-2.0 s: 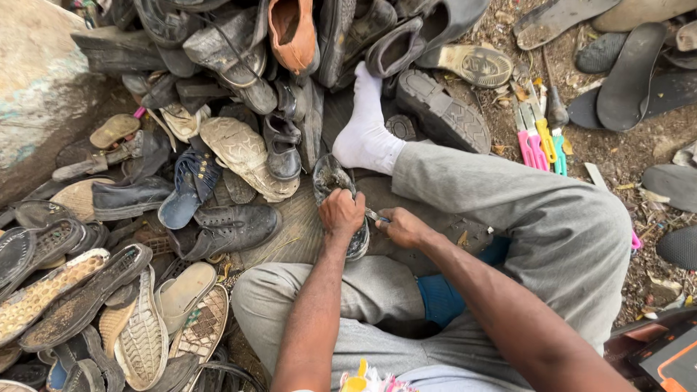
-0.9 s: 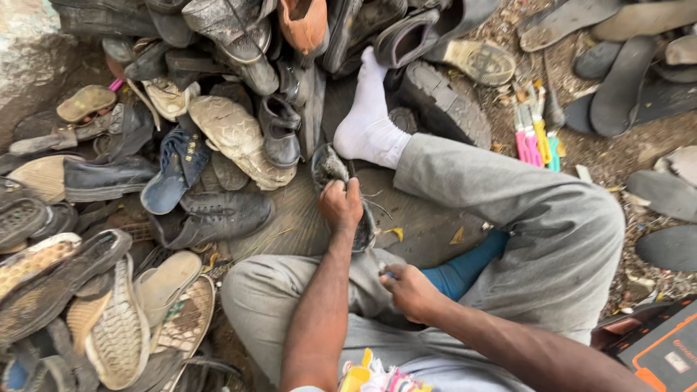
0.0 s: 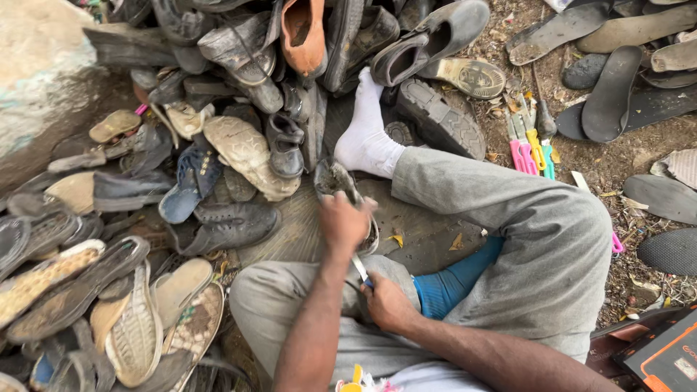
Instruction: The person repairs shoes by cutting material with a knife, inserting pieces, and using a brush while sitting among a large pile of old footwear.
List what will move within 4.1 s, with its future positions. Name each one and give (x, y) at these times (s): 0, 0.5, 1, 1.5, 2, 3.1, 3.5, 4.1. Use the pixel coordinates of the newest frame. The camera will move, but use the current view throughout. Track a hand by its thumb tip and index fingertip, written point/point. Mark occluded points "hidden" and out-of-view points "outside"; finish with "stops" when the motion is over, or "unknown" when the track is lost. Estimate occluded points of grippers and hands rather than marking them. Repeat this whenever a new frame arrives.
blue-handled knife: (364, 274) (385, 246) (385, 237) (368, 219) (359, 218) (332, 186) (324, 177) (335, 219)
worn grey shoe upper: (342, 187) (349, 190) (348, 181) (340, 185) (316, 192) (281, 201) (279, 208) (215, 217)
dirty grey-rimmed shoe sole: (365, 226) (376, 202) (376, 191) stops
left hand: (369, 203)/(343, 202) (378, 199)/(372, 211) (365, 196)/(366, 210) (348, 203)/(353, 214) (309, 206)/(305, 210) (258, 212)/(260, 213) (255, 221)/(256, 221) (199, 231)/(204, 234)
right hand: (359, 282)/(362, 276) (379, 258)/(378, 258) (380, 249)/(386, 248) (366, 231)/(368, 231) (355, 228)/(360, 235) (340, 202)/(337, 188) (334, 202)/(331, 174) (342, 234)/(340, 213)

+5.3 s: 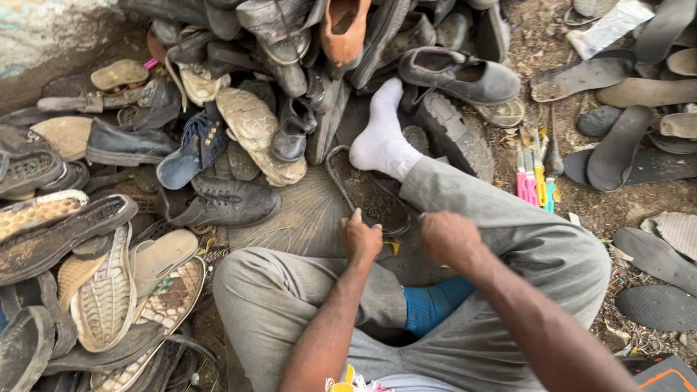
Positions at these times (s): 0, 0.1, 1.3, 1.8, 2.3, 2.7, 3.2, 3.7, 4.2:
blue-handled knife: hidden hidden (393, 217) (394, 218) (390, 217) (395, 214) (409, 198) (393, 193) (399, 188)
dirty grey-rimmed shoe sole: (368, 194) (369, 196) (356, 191) (372, 193) (372, 193) (372, 193) (343, 205) hidden hidden
grey-brown insole: hidden hidden (361, 200) (326, 159) outside hidden hidden hidden hidden
left hand: (380, 225)/(357, 209) (381, 225)/(358, 209) (380, 216)/(358, 194) (307, 153)/(306, 156) outside (586, 150)/(604, 146) (346, 229)/(349, 233) (91, 188)/(73, 193) (212, 240)/(189, 216)
right hand: (431, 230)/(433, 236) (433, 219)/(437, 231) (399, 220)/(391, 214) (402, 227)/(397, 212) (399, 226)/(393, 217) (406, 222)/(397, 215) (415, 207)/(411, 195) (401, 208)/(398, 194) (406, 203)/(400, 187)

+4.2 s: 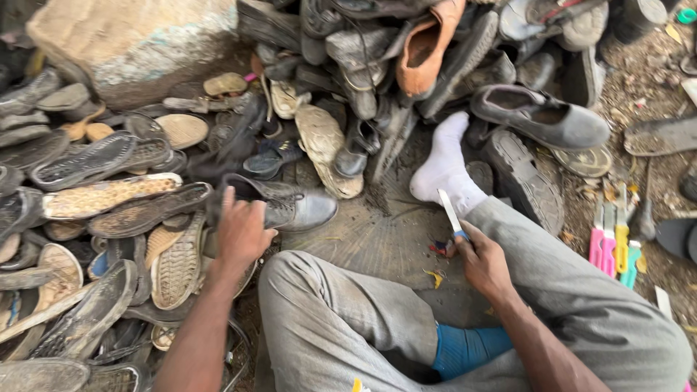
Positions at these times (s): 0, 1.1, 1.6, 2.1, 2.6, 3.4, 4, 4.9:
blue-handled knife: (454, 221) (417, 241) (412, 250) (404, 254) (411, 262) (424, 276) (427, 254) (430, 227)
black lace-up shoe: (281, 206) (406, 209) (406, 209) (408, 210) (435, 226) (442, 241) (371, 247) (371, 228)
left hand: (274, 236)/(260, 211) (395, 235)/(387, 241) (400, 228)/(389, 234) (406, 232)/(397, 236) (432, 239)/(424, 244) (401, 253)/(414, 249) (442, 252)/(428, 257) (423, 212)/(414, 216)
right hand: (459, 237)/(456, 220) (423, 255)/(430, 256) (418, 276)/(424, 272) (398, 259)/(399, 267) (411, 265)/(414, 269) (420, 281)/(413, 288) (438, 257)/(439, 268) (429, 232)/(434, 239)

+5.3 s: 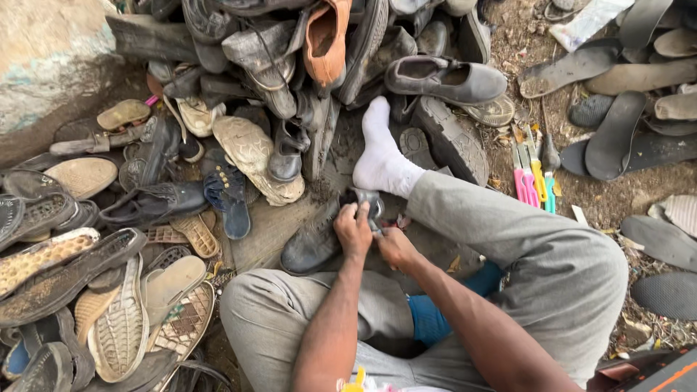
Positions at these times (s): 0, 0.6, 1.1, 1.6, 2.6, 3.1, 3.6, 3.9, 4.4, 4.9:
blue-handled knife: (376, 230) (379, 237) (374, 253) (341, 293) (383, 240) (381, 249) (382, 275) (370, 262) (354, 230) (466, 220)
black lace-up shoe: (325, 234) (328, 230) (339, 213) (342, 218) (362, 190) (357, 183) (354, 190) (345, 197) (325, 210) (315, 183)
left hand: (367, 205)/(361, 211) (376, 221)/(362, 221) (365, 214)/(359, 216) (348, 204)/(340, 207) (385, 211)/(376, 225) (373, 209)/(366, 227) (369, 206)/(369, 224) (358, 210)/(362, 226) (316, 225)/(314, 236) (340, 214)/(352, 184)
right hand: (372, 232)/(378, 250) (373, 239)/(373, 251) (372, 260)/(375, 277) (347, 306)/(356, 316) (382, 240)/(386, 243) (381, 253)/(386, 260) (381, 288)/(388, 292) (363, 257)/(364, 260) (363, 245)/(368, 236) (474, 229)/(466, 216)

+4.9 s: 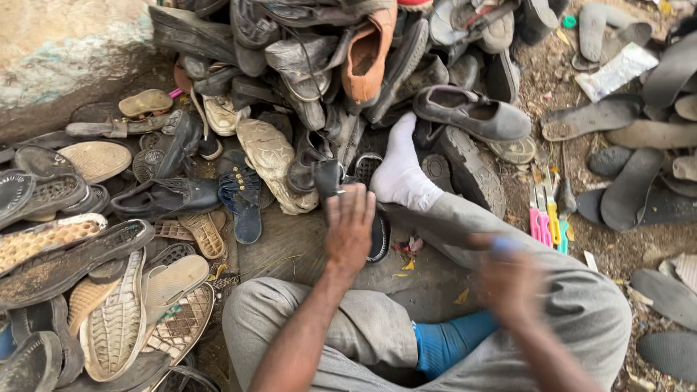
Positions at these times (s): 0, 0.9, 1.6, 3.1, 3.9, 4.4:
blue-handled knife: (485, 241) (367, 190) hidden hidden (464, 218) (458, 217)
black lace-up shoe: (333, 185) (361, 235) (357, 237) (578, 239) hidden hidden
black sole with white stitching: (374, 216) (374, 216) (374, 216) (374, 216) (280, 241) hidden
left hand: (355, 219)/(371, 191) (355, 193)/(346, 199) (350, 205)/(344, 209) (354, 205)/(347, 195) (245, 263)/(258, 258) (302, 195)/(285, 200)
right hand: (492, 251)/(485, 237) (377, 196)/(376, 199) (373, 216)/(375, 215) (509, 260)/(512, 250) (457, 235)/(463, 246) (456, 238)/(455, 243)

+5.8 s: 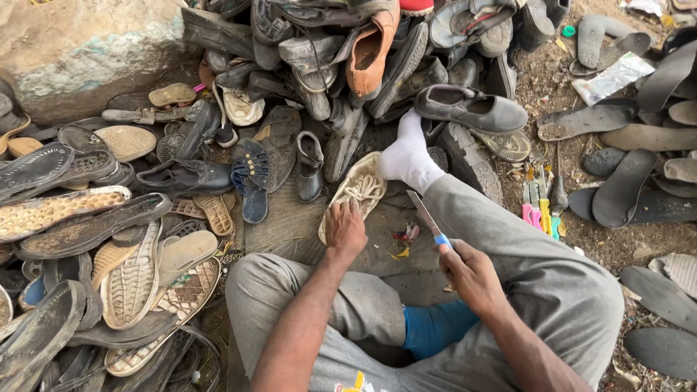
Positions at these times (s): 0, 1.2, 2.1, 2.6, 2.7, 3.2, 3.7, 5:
blue-handled knife: (432, 226) (401, 232) (379, 234) (398, 245) (406, 256) (410, 259) (414, 251) (416, 240)
dirty white sneaker: (355, 194) (360, 196) (363, 192) (376, 199) (376, 198) (387, 197) (393, 197) (380, 194)
left hand: (353, 227)/(352, 206) (344, 229)/(344, 235) (367, 233)/(362, 239) (386, 233)/(380, 229) (388, 232)/(383, 232) (398, 229)/(402, 226) (394, 221)/(402, 217) (357, 141)/(362, 147)
right hand: (443, 247)/(443, 264) (412, 246)/(413, 238) (388, 243)/(391, 246) (403, 256)/(407, 260) (411, 271)/(414, 266) (409, 270)/(412, 276) (412, 258)/(418, 261) (367, 243)/(391, 209)

